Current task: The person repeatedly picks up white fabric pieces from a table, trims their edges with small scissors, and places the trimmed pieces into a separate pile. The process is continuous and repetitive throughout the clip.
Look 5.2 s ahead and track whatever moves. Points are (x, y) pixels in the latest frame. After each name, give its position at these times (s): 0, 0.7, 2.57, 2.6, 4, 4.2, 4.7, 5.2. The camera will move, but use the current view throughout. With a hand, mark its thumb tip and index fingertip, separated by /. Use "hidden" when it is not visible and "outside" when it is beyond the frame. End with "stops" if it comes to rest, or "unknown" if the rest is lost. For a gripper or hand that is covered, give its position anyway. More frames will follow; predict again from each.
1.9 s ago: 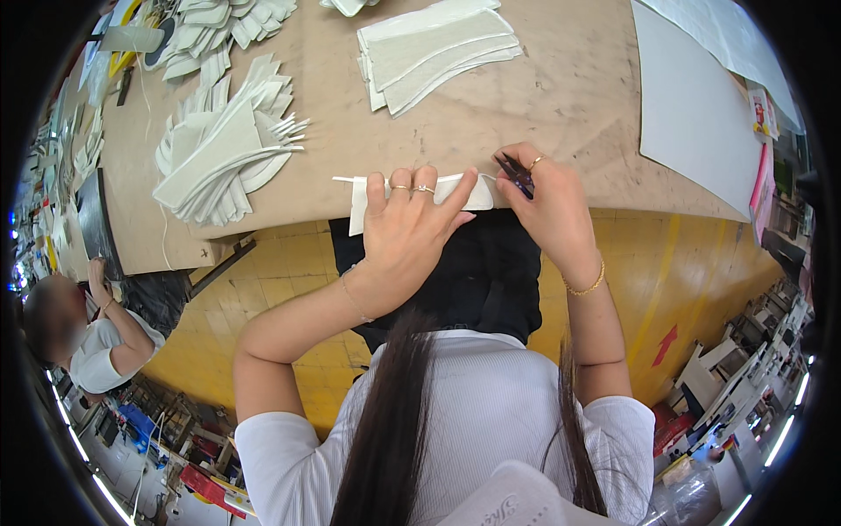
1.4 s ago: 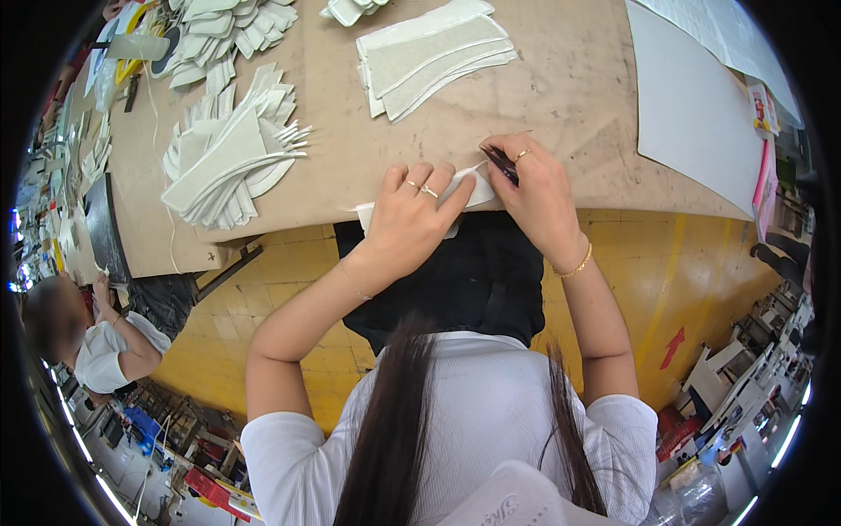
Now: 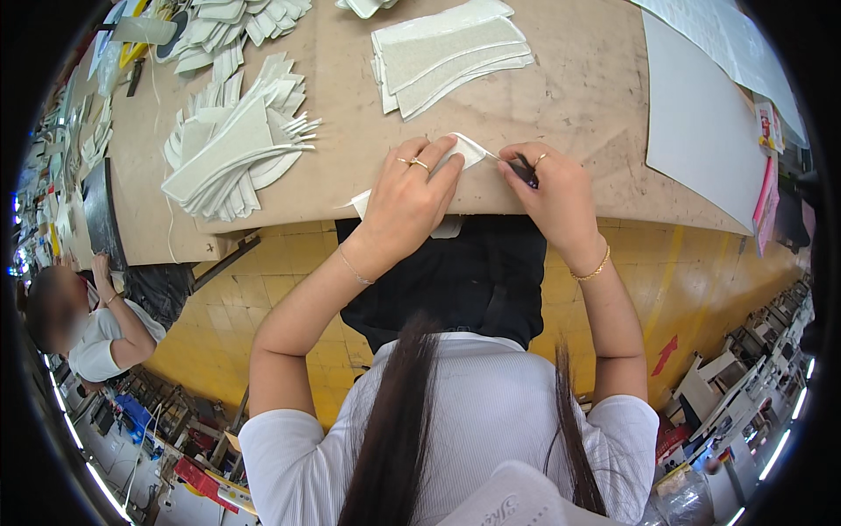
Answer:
small dark thread scissors: (523, 170) (497, 183) (498, 181) (495, 185) (464, 202) (468, 205) (475, 191) (471, 183)
long thin white tape: (488, 154) (474, 147) (471, 158) (471, 162) (466, 165) (465, 161) (440, 168) (439, 166)
white fabric piece: (420, 178) (418, 177) (474, 212) (475, 214) (465, 207) (464, 206) (429, 181) (428, 178)
left hand: (449, 178)/(455, 158) (455, 175)/(462, 149) (456, 192)/(458, 166) (456, 193)/(458, 167) (449, 187)/(451, 148) (452, 188)/(457, 146) (404, 176)/(404, 143) (406, 176)/(407, 141)
right hand: (504, 167)/(503, 147) (506, 179)/(483, 153) (481, 174)/(485, 163) (481, 175)/(485, 165) (478, 196)/(479, 187) (479, 196)/(478, 185) (454, 190)/(459, 175) (454, 191)/(460, 175)

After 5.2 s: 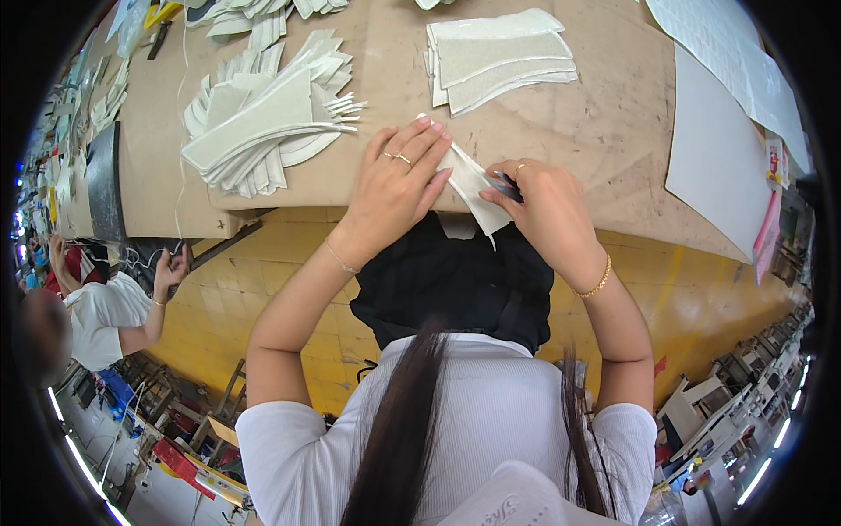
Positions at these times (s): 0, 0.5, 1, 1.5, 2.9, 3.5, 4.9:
small dark thread scissors: (505, 187) (488, 184) (491, 164) (509, 216) (561, 241) (555, 240) (594, 193)
long thin white tape: (476, 166) (467, 159) (469, 155) (470, 162) (525, 205) (523, 205) (562, 218)
white fabric piece: (463, 176) (459, 174) (461, 174) (463, 175) (464, 183) (463, 181) (407, 196)
left hand: (440, 172)/(447, 137) (440, 171)/(447, 138) (446, 170)/(447, 141) (442, 171)/(449, 139) (460, 204)/(478, 172) (482, 228)/(499, 191) (453, 199)/(447, 172)
right hand: (488, 192)/(495, 177) (464, 187)/(486, 179) (481, 169)/(483, 152) (508, 211)/(484, 175) (546, 230)/(533, 210) (546, 230)/(532, 208) (574, 189)/(582, 161)

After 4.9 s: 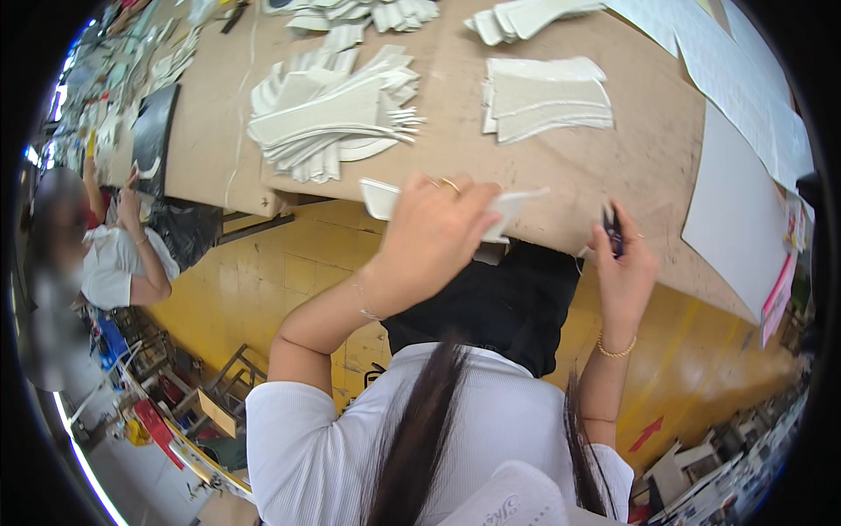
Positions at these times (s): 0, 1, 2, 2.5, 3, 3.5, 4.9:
small dark thread scissors: (614, 231) hidden hidden hidden hidden hidden (607, 202)
long thin white tape: (582, 251) (682, 290) (673, 316) (472, 129) (612, 222) (608, 328) (565, 186)
white fabric piece: (447, 208) (321, 117) stops
white fabric piece: (545, 95) (545, 95) (545, 95) (545, 95) (556, 92) (566, 90) (553, 199)
left hand: (487, 217)/(485, 192) (601, 304)/(599, 303) (501, 259)/(495, 254) unknown

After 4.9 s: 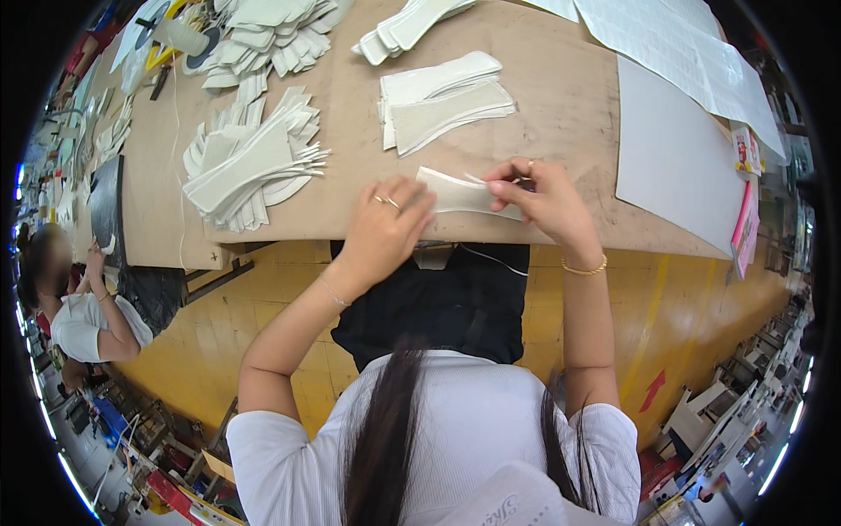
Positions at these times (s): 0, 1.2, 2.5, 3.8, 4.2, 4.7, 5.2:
small dark thread scissors: (524, 184) (507, 177) (503, 180) (552, 184) (527, 242) (518, 236) (521, 237)
long thin white tape: (478, 180) (458, 189) (479, 191) (524, 191) (524, 208) stops
white fabric piece: (467, 196) (452, 205) (462, 202) (470, 206) (467, 208) (470, 206) (481, 205)
left hand: (426, 220)/(429, 198) (427, 224)/(429, 202) (468, 226)/(476, 190) (477, 219)/(506, 189) (472, 219)/(509, 188) (482, 210)/(505, 184) (511, 171)/(513, 162)
right hand: (490, 186)/(487, 183) (476, 189)/(483, 175) (486, 193)/(491, 168) (533, 189)/(538, 169) (528, 236)/(527, 223) stops

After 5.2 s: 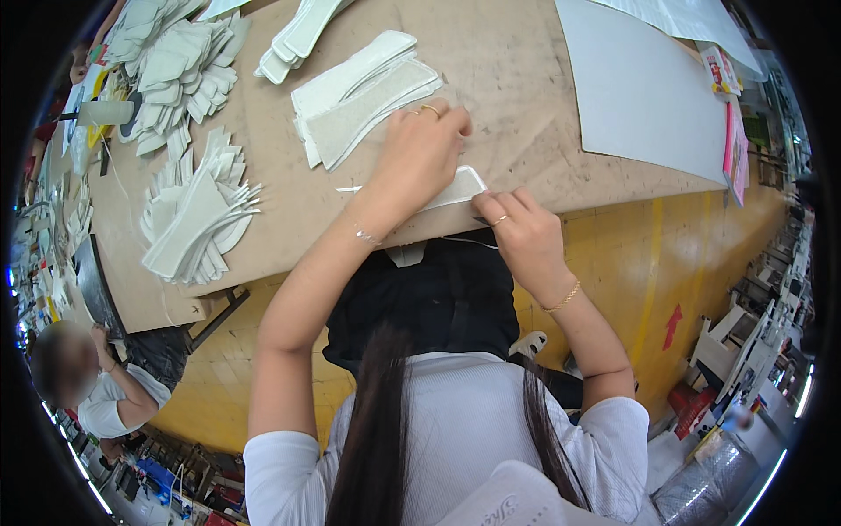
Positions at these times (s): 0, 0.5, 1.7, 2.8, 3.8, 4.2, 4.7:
small dark thread scissors: (484, 218) (496, 197) (436, 234) (428, 221) hidden hidden hidden
long thin white tape: (481, 184) (451, 180) (425, 193) (390, 196) (396, 210) (431, 217) (437, 218)
white fabric piece: (431, 196) (423, 228) (419, 227) (388, 208) (384, 214) (388, 210) (390, 209)
left hand: (458, 148)/(457, 138) (413, 212)/(423, 179) (401, 205)/(417, 180) (360, 215)/(374, 182) (391, 241)/(395, 204) (396, 240)/(401, 203) (400, 233)/(406, 200)
right hand: (489, 218)/(483, 200) (466, 192)/(473, 188) (441, 232)/(434, 212) (420, 220)/(411, 203) (443, 231)/(415, 212) (474, 239)/(452, 221) (482, 241)/(456, 222)

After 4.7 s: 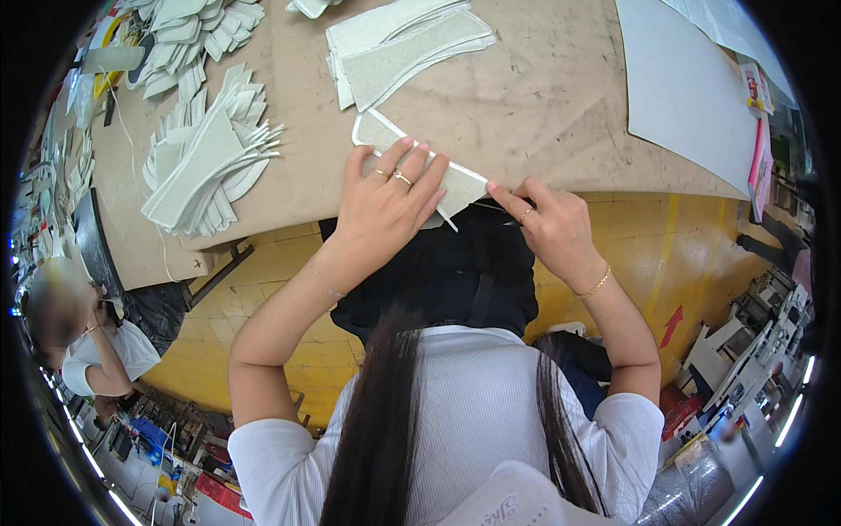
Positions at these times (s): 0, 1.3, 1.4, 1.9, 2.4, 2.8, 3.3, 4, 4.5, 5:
small dark thread scissors: hidden (502, 164) (498, 162) (547, 137) (609, 132) (633, 165) (631, 169) (536, 161) (416, 126) (416, 125)
long thin white tape: (478, 179) (477, 219) (470, 217) (512, 173) (550, 168) (605, 166) (606, 164) (479, 149) (371, 156) (373, 153)
white fabric piece: (423, 164) (380, 195) (381, 193) (290, 169) (189, 175) stops
white fabric piece: (410, 55) (410, 55) (410, 55) (410, 55) (422, 47) (414, 50) (417, 48) (439, 175) (420, 185) (410, 183)
left hand: (431, 191)/(443, 157) (425, 199)/(417, 186) (414, 196)/(405, 182) (287, 175)/(268, 165) (381, 70)/(369, 42) (384, 70)/(361, 50) (386, 72)/(366, 60) (399, 176)/(388, 152) (400, 202)/(395, 180) (400, 199)/(397, 175)
right hand: (517, 210)/(493, 187) (497, 169)/(493, 142) (488, 162)/(484, 135) (516, 129)/(527, 103) (575, 104)/(580, 100) (613, 122)/(621, 108) (604, 137)/(617, 123) (489, 145)/(502, 126) (383, 148)/(397, 131) (393, 148)/(406, 128)

